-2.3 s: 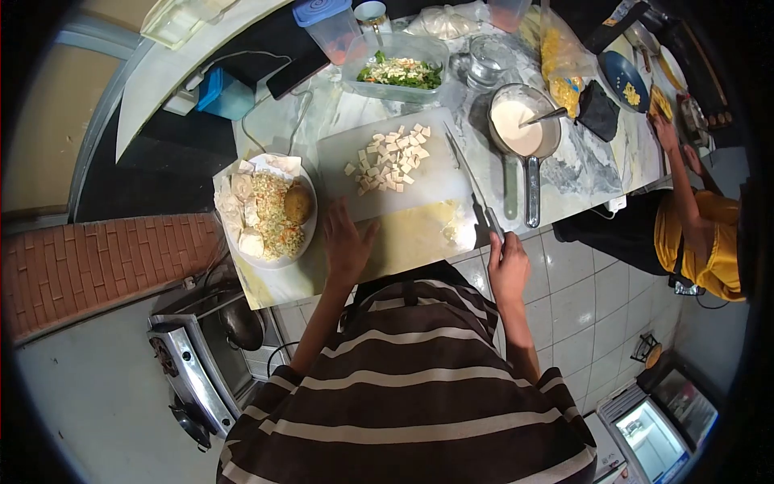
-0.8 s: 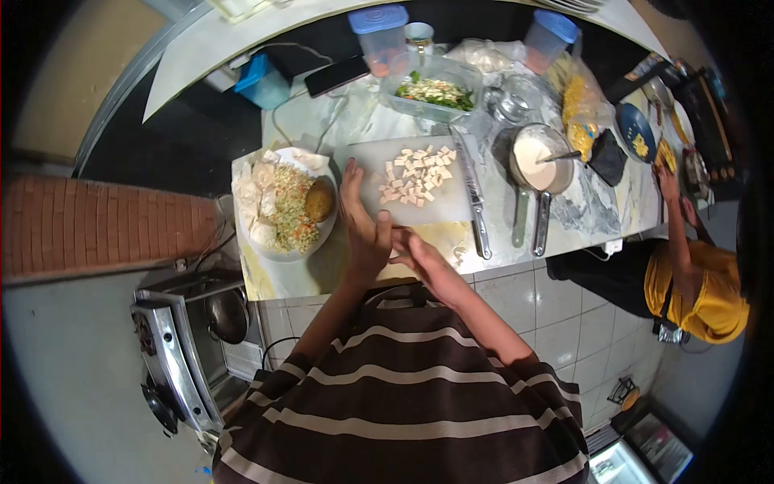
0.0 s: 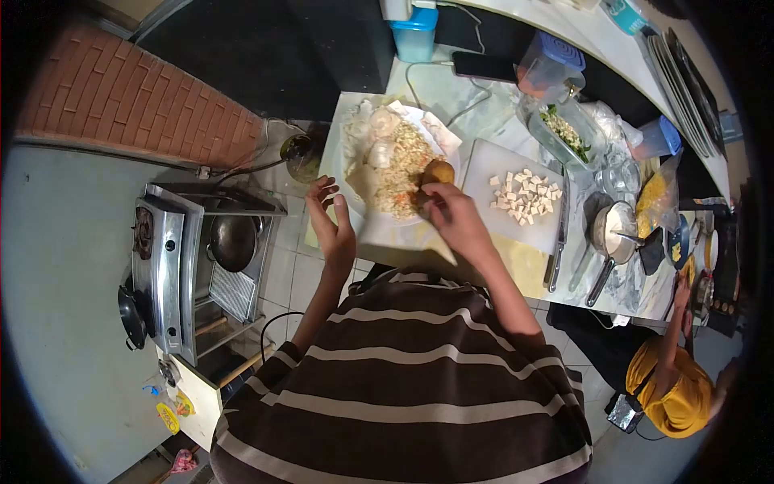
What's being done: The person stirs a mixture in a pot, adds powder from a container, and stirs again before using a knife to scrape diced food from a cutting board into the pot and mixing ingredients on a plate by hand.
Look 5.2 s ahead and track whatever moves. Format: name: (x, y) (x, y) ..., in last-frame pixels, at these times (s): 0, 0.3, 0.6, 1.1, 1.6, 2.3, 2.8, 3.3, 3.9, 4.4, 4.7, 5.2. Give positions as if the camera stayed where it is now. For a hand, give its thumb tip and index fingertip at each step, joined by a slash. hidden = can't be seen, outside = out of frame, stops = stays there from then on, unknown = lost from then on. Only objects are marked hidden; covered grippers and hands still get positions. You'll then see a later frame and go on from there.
left hand: (340, 196)/(329, 179) (300, 184)/(296, 172) (300, 183)/(296, 173) (292, 170)/(292, 164) (301, 166)/(303, 161) (304, 168)/(306, 163) (369, 155)/(367, 132) (380, 162)/(392, 134) (360, 136)/(368, 113) (353, 138)/(358, 113) (349, 139)/(352, 114) (363, 145)/(367, 124)
right hand: (434, 207)/(430, 190) (400, 200)/(399, 177) (401, 171)/(405, 141) (404, 165)/(400, 139) (393, 159)/(395, 131) (402, 162)/(401, 133) (402, 166)/(398, 136) (408, 159)/(403, 133) (388, 171)/(384, 149) (390, 175)/(375, 158) (401, 168)/(386, 152) (390, 172)/(384, 162)

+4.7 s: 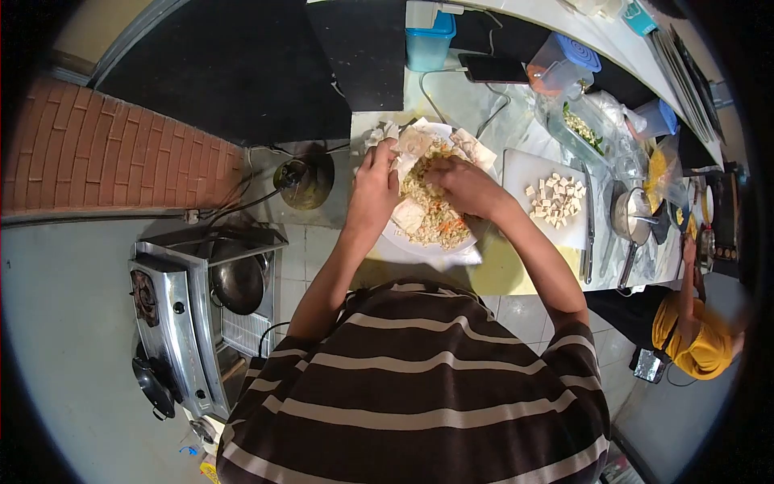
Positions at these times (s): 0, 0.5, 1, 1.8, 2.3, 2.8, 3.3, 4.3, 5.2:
handful of chopped vegetables: hidden (430, 182) (444, 171) (445, 175) (530, 195) (658, 219) (650, 218) (631, 216) (631, 216)
left hand: (393, 173)/(395, 144) (404, 176)/(407, 152) (419, 178)/(416, 154) (403, 210)/(435, 212) (513, 194)/(532, 185) (638, 210)/(650, 213) (634, 226)/(641, 238) (626, 232)/(635, 244) (560, 238)/(577, 244)
right hand: (447, 195)/(427, 180) (433, 200)/(423, 190) (443, 178)/(442, 166) (441, 180)/(439, 175) (534, 200)/(529, 199) (663, 218)/(657, 210) (650, 218)/(648, 212) (656, 212)/(655, 211) (649, 225)/(650, 216)

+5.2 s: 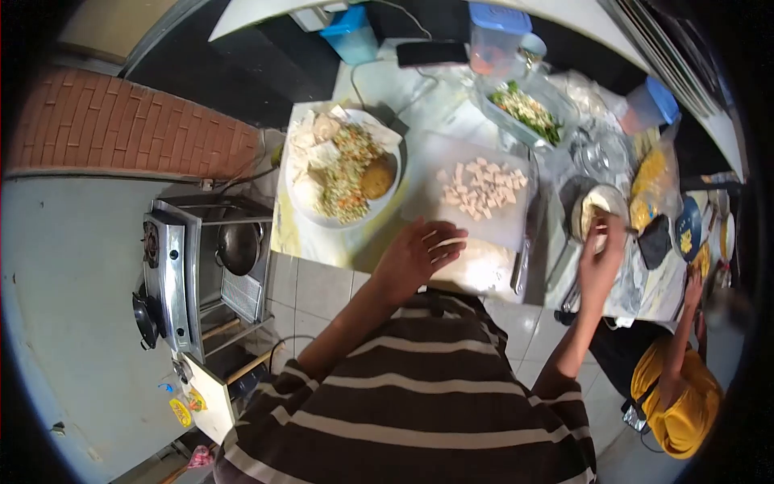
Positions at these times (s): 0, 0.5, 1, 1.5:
left hand: (418, 218)/(449, 230) (262, 213)/(271, 214) (257, 190)/(265, 191) (255, 183)/(263, 184)
right hand: (593, 226)/(594, 213) (329, 210)/(318, 191) (345, 184)/(330, 172) (331, 170)/(327, 155)

